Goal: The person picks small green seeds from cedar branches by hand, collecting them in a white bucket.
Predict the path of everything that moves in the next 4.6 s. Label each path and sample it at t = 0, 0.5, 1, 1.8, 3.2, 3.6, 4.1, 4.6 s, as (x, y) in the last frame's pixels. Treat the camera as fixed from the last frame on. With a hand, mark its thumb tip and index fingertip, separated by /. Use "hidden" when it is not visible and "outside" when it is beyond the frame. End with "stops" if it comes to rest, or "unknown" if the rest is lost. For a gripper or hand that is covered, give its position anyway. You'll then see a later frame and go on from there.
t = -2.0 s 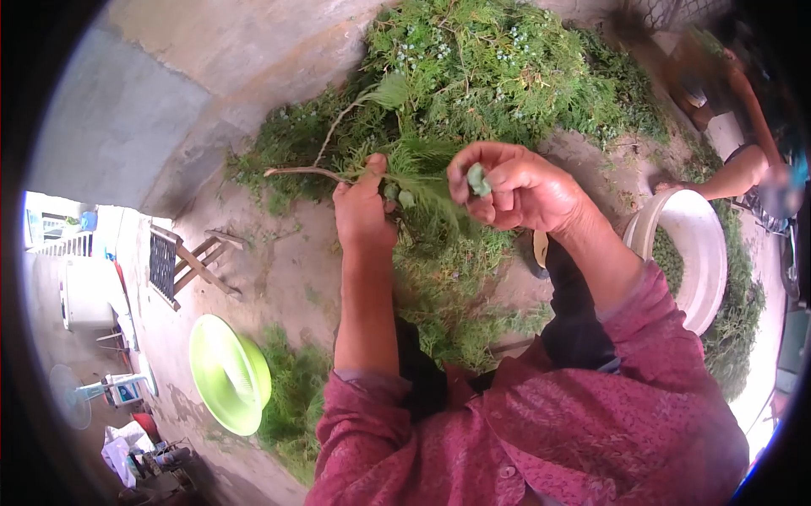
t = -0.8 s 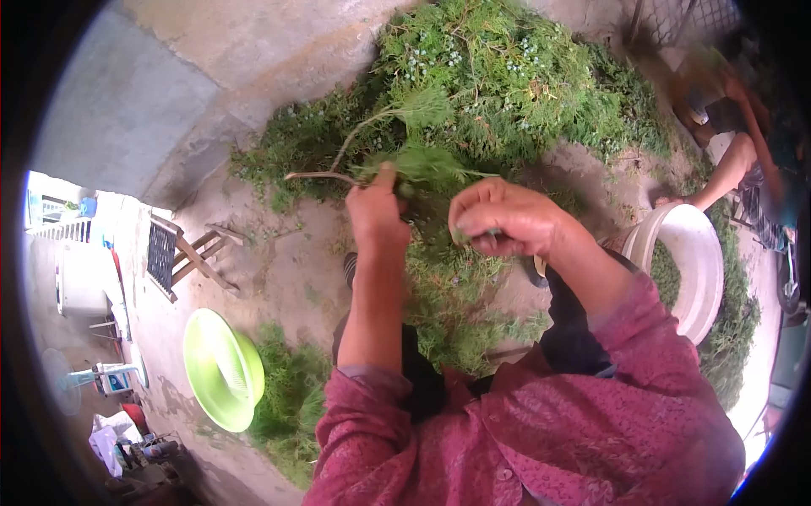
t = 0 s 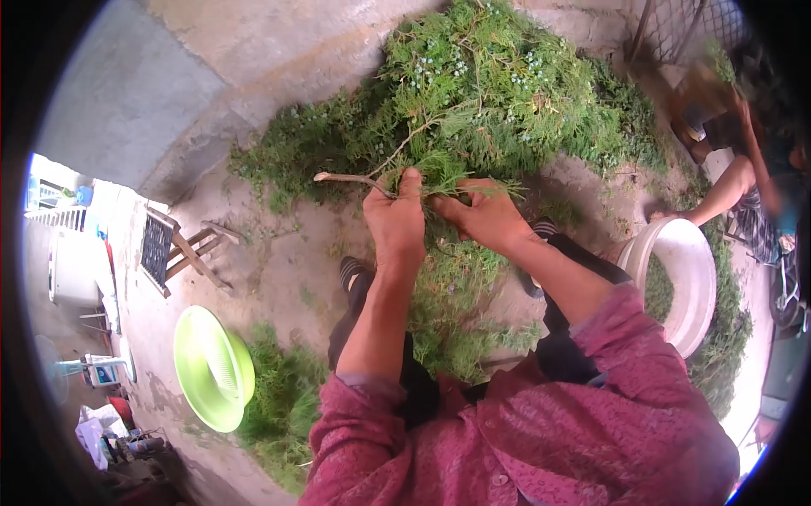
cedar branch: (424, 171) (382, 182) (365, 208) (426, 169) (460, 148) (467, 164) (461, 173) (396, 164)
left hand: (411, 171)/(414, 171) (350, 166)/(360, 162) (352, 199)/(361, 180) (428, 177)/(427, 130) (472, 157)/(473, 158) (495, 199)/(490, 186) (477, 195)/(474, 189) (339, 162)/(348, 159)
right hand: (435, 202)/(439, 208) (621, 207)/(612, 192) (574, 229)/(565, 190) (468, 199)/(480, 196) (501, 167)/(498, 152) (496, 171)/(494, 153) (494, 200)/(491, 205) (555, 146)/(542, 141)

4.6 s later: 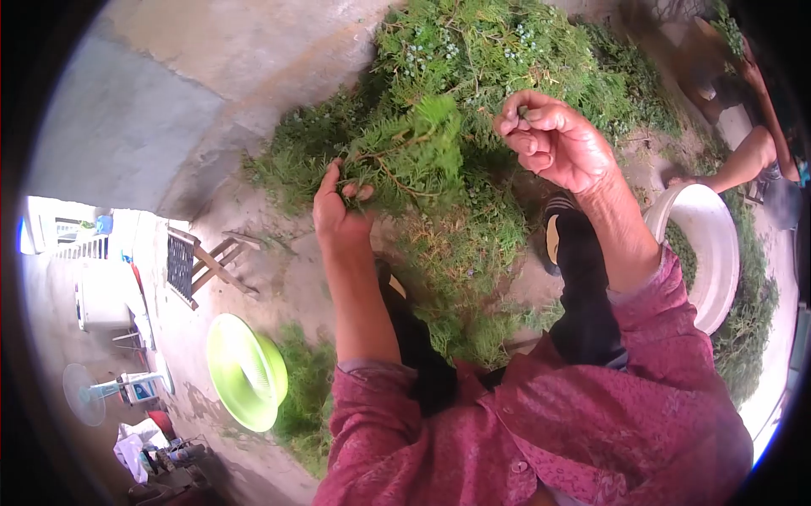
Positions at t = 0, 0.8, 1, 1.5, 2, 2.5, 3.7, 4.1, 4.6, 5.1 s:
cedar branch: (387, 158) (383, 154) (378, 154) (382, 154) (383, 156) (383, 158) (396, 169) (361, 160) (371, 164) (387, 166)
handful of green cedar seeds: (523, 115) hidden hidden hidden (453, 185) (453, 193) (457, 259) (468, 215) (479, 166) (468, 178)
left hand: (330, 164)/(338, 160) (343, 169)/(352, 169) (335, 173)/(344, 173) (339, 169)/(349, 169) (339, 169)/(350, 169) (337, 169)/(349, 168) (359, 167)/(363, 164) (326, 173)/(334, 168) (329, 174)/(338, 171) (348, 170)/(367, 163)
right hand: (533, 120)/(518, 116) (461, 168)/(460, 170) (466, 173)/(468, 171) (436, 171)/(446, 180) (440, 166)/(439, 172) (434, 169)/(440, 185) (446, 241)/(445, 271) (451, 285)/(448, 305) (466, 149)/(462, 153) (426, 198)/(422, 183)

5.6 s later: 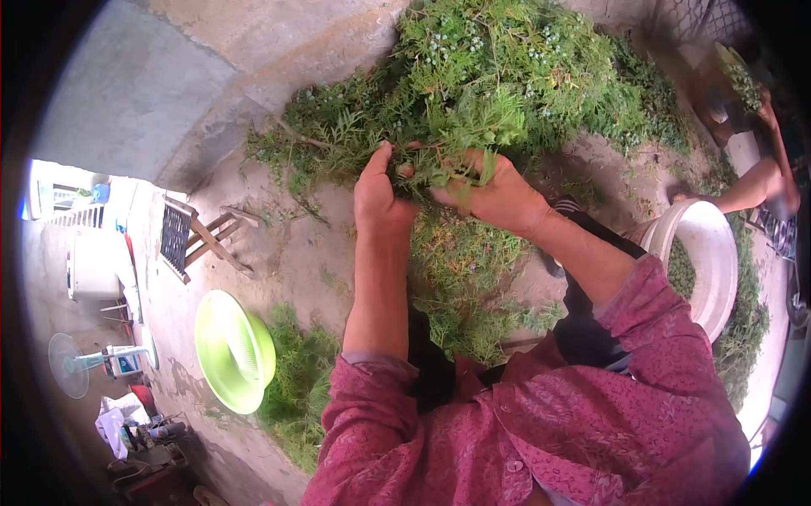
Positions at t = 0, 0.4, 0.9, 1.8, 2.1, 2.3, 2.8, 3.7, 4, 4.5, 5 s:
cedar branch: (416, 149) (415, 144) (379, 152) (394, 146) (388, 152) (358, 152) (440, 146) (423, 152) (392, 158) (391, 163) (396, 146)
handful of green cedar seeds: (489, 176) (479, 184) (497, 200) (469, 218) (462, 222) (479, 256) (488, 207) (485, 218) hidden hidden hidden
left hand: (381, 142)/(405, 137) (405, 143)/(408, 139) (353, 148)/(350, 143) (367, 146)/(365, 141) (357, 148)/(356, 143) (329, 154)/(325, 149) (468, 170)/(458, 156) (444, 157)/(442, 152) (391, 144)/(384, 139) (391, 137)/(387, 128) (378, 135)/(402, 117)
right hand: (438, 189)/(432, 166) (456, 162)/(463, 174) (505, 189)/(477, 204) (445, 190)/(451, 193) (441, 197)/(449, 205) (451, 234)/(447, 243) (495, 143)/(466, 192) (469, 190)/(463, 206) (660, 184)/(653, 176) (638, 179)/(633, 159) (455, 226)/(441, 198)

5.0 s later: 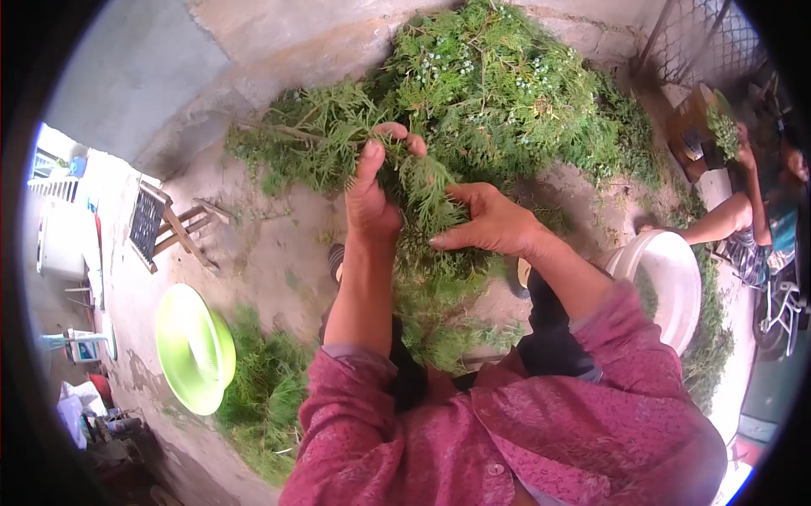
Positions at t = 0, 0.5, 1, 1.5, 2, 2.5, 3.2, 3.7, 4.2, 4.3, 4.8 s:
cedar branch: (393, 158) (448, 140) (426, 158) (418, 157) (417, 164) (413, 171) (420, 171) (409, 178) (391, 185) stops
left hand: (378, 146)/(401, 132) (449, 153)/(467, 141) (432, 154)/(433, 150) (428, 155)/(436, 165) (426, 156)/(443, 167) (418, 150)/(438, 159) (416, 151)/(436, 161) (385, 143)/(404, 156) (376, 152)/(395, 160) (383, 153)/(403, 162) (387, 156)/(405, 166)
right hand: (439, 239)/(425, 212) (486, 199)/(503, 181) (488, 172)/(497, 148) (454, 205)/(472, 197) (458, 215)/(459, 207) (467, 192)/(469, 196) (460, 227)/(461, 234) (504, 162)/(498, 177) (443, 242)/(451, 231) (441, 235)/(455, 226) (438, 239)/(451, 248)

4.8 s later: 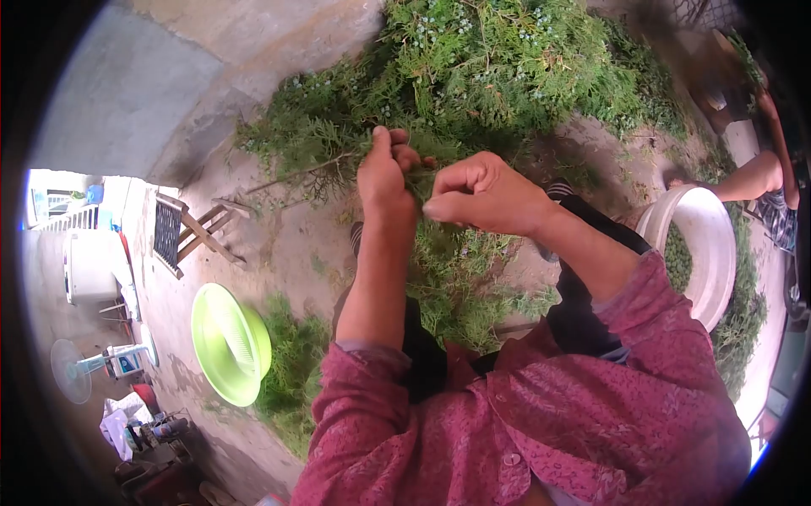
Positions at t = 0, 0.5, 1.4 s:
cedar branch: (393, 158) (370, 165) (373, 166)
handful of green cedar seeds: hidden (474, 191) (488, 204)
left hand: (377, 128)/(399, 136) (328, 136)/(348, 137) (333, 132)/(345, 134)
right hand: (434, 211)/(452, 220) (447, 208)/(451, 196) (454, 183)/(447, 187)

